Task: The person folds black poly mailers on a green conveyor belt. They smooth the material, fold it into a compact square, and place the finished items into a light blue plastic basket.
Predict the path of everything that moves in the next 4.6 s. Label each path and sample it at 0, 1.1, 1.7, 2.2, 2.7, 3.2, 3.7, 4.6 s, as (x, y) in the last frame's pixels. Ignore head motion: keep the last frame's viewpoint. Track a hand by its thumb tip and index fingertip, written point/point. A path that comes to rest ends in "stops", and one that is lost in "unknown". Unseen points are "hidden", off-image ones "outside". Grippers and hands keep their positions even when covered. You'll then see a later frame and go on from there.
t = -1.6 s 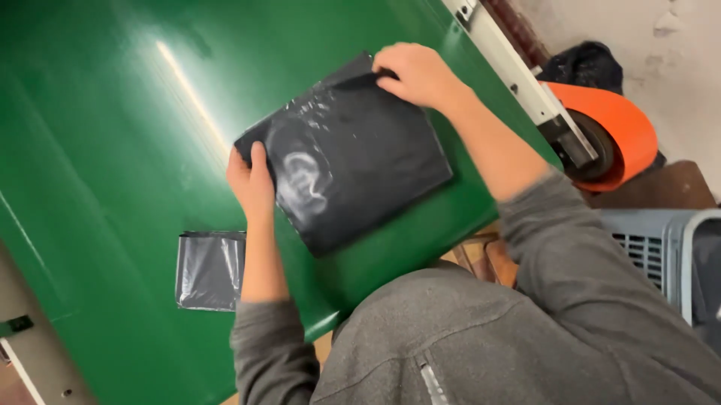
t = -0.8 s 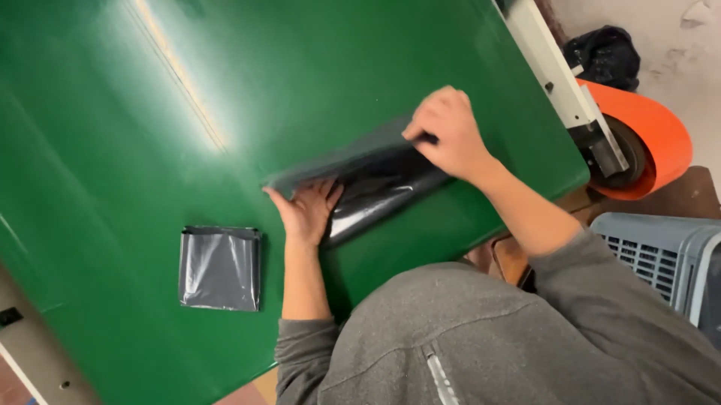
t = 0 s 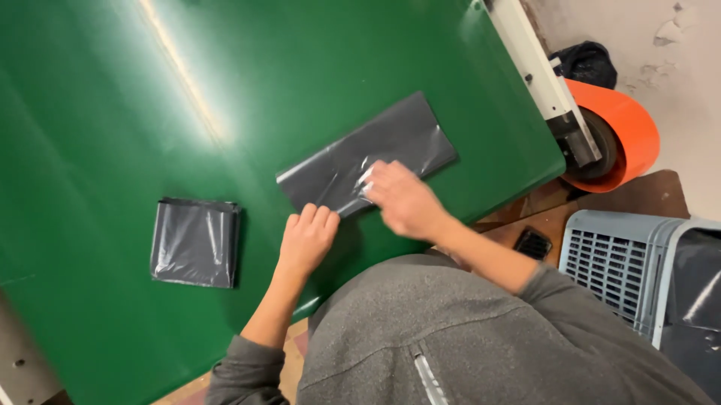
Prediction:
black poly mailer: (366, 152) (391, 173) (181, 215) (172, 244) (315, 346) (615, 373) (573, 342) hidden
black poly mailer: (196, 243) (196, 243) (179, 246) (163, 249) (313, 340) hidden hidden hidden
left hand: (330, 224)/(328, 225) (345, 185)/(330, 181) (139, 216)/(117, 220) (142, 237)/(133, 223) (328, 350)/(336, 333) outside/(497, 394) (470, 390)/(491, 372) outside/(326, 402)
right hand: (388, 206)/(372, 189) (389, 193)/(390, 182) (180, 228)/(181, 207) (169, 254)/(178, 202) (338, 358)/(349, 331) (651, 394)/(669, 401) (595, 365)/(635, 371) outside

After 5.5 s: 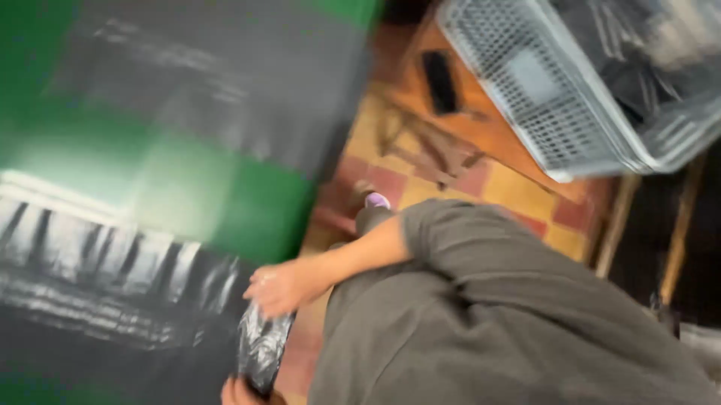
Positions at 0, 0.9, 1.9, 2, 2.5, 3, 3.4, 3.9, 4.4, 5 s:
black poly mailer: (124, 309) (99, 337) (87, 368) (86, 372) (116, 336) (144, 280) (184, 283) stops
black poly mailer: (214, 79) (214, 79) (214, 79) (214, 79) (214, 79) (214, 79) (214, 79) (211, 106) (180, 107) (192, 110)
right hand: (277, 307)/(270, 307) (6, 288)/(3, 287) (97, 340)/(78, 351) (109, 337)/(91, 347) (156, 389)/(124, 403) (166, 275)/(164, 279) (298, 168)/(279, 156) (300, 44)/(287, 26) outside (60, 26)/(41, 20)

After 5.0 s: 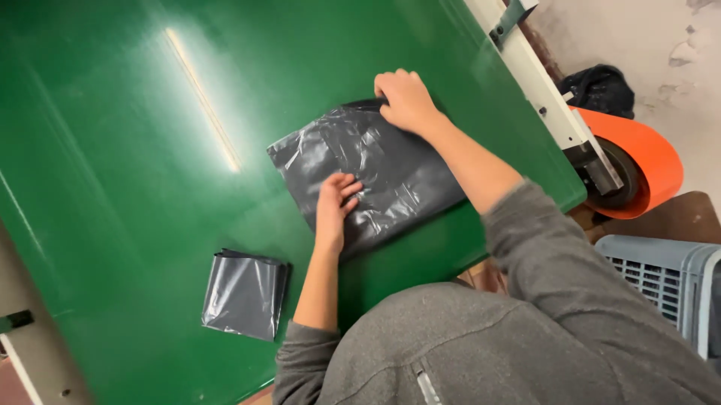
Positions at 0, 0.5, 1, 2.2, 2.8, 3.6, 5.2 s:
black poly mailer: (370, 171) (371, 212) (408, 237) (199, 312) (193, 288) (382, 399) hidden
left hand: (328, 183)/(337, 173) (302, 238)/(290, 220) (394, 294)/(390, 285) (161, 311)/(140, 308) (169, 280)/(141, 272) outside (291, 393)/(274, 374)
right hand: (390, 112)/(386, 100) (443, 220)/(435, 215) (404, 292)/(386, 280) (233, 320)/(232, 302) (210, 291)/(221, 275) (411, 396)/(423, 373) unknown

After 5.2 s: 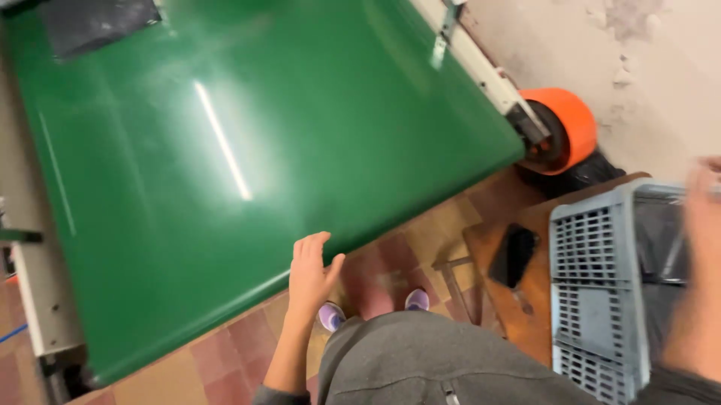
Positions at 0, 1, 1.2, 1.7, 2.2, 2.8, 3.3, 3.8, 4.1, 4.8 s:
black poly mailer: (99, 23) (146, 212) (157, 223) (158, 216) (196, 198) (177, 232) (183, 227) (251, 210) (261, 211) (278, 247)
left hand: (339, 257)/(325, 235) (200, 329)/(156, 289) (173, 340)/(156, 312) (82, 268)/(84, 253) (123, 197)/(105, 195) (60, 223)/(120, 213) (150, 285)/(141, 283) (199, 202)/(209, 219) (230, 204)/(206, 211) (450, 252)/(458, 244)

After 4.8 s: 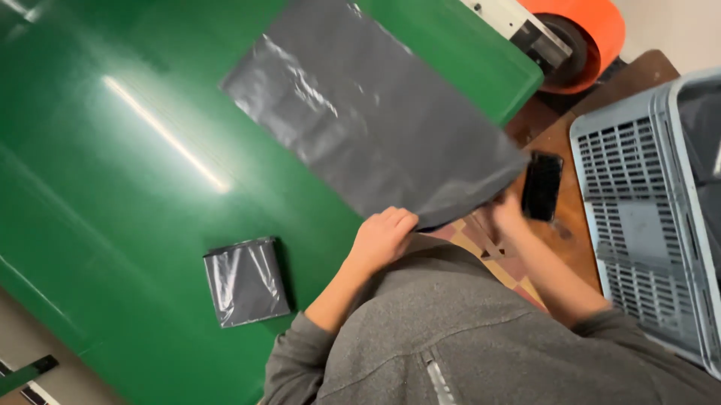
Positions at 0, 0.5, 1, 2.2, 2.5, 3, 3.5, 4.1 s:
black poly mailer: (366, 118) (348, 101) (353, 113) (385, 143) (384, 140) (384, 165) (226, 258) (216, 301)
left hand: (408, 232)/(412, 221) (275, 104)/(272, 99) (335, 121)/(311, 105) (356, 142)/(368, 163) (352, 137)/(340, 148) (341, 219)/(323, 220) (164, 289)/(150, 299) (202, 309)/(192, 295)
right hand: (477, 198)/(476, 179) (385, 25)/(386, 6) (349, 35)/(339, 20) (412, 181)/(405, 178) (413, 149)/(399, 144) (379, 192)/(374, 165) (209, 287)/(199, 267) (218, 319)/(207, 267)

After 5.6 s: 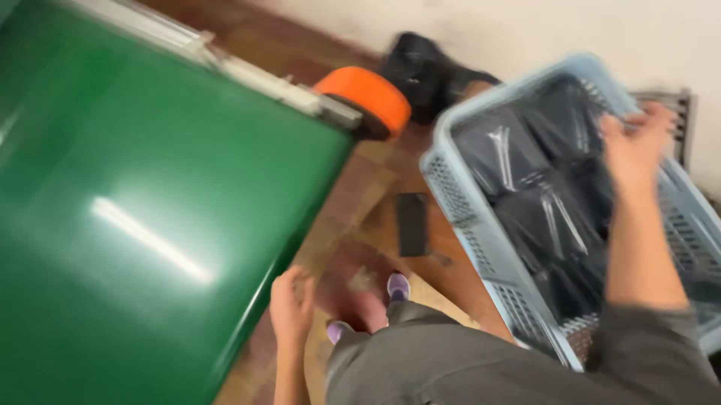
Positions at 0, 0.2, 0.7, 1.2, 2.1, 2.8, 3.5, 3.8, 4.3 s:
black poly mailer: hidden hidden hidden hidden (29, 378) outside (60, 329) (50, 372) (50, 404)
left hand: (310, 280)/(300, 270) (306, 283)/(295, 273) outside/(166, 404) outside outside outside (14, 360)/(16, 353) outside/(8, 372) outside
right hand: (604, 129)/(641, 109) (520, 155)/(547, 127) (224, 356)/(204, 337) (167, 399)/(142, 383) outside/(136, 399) (109, 373)/(106, 370) (59, 267)/(47, 257) (82, 350)/(69, 355) (108, 403)/outside

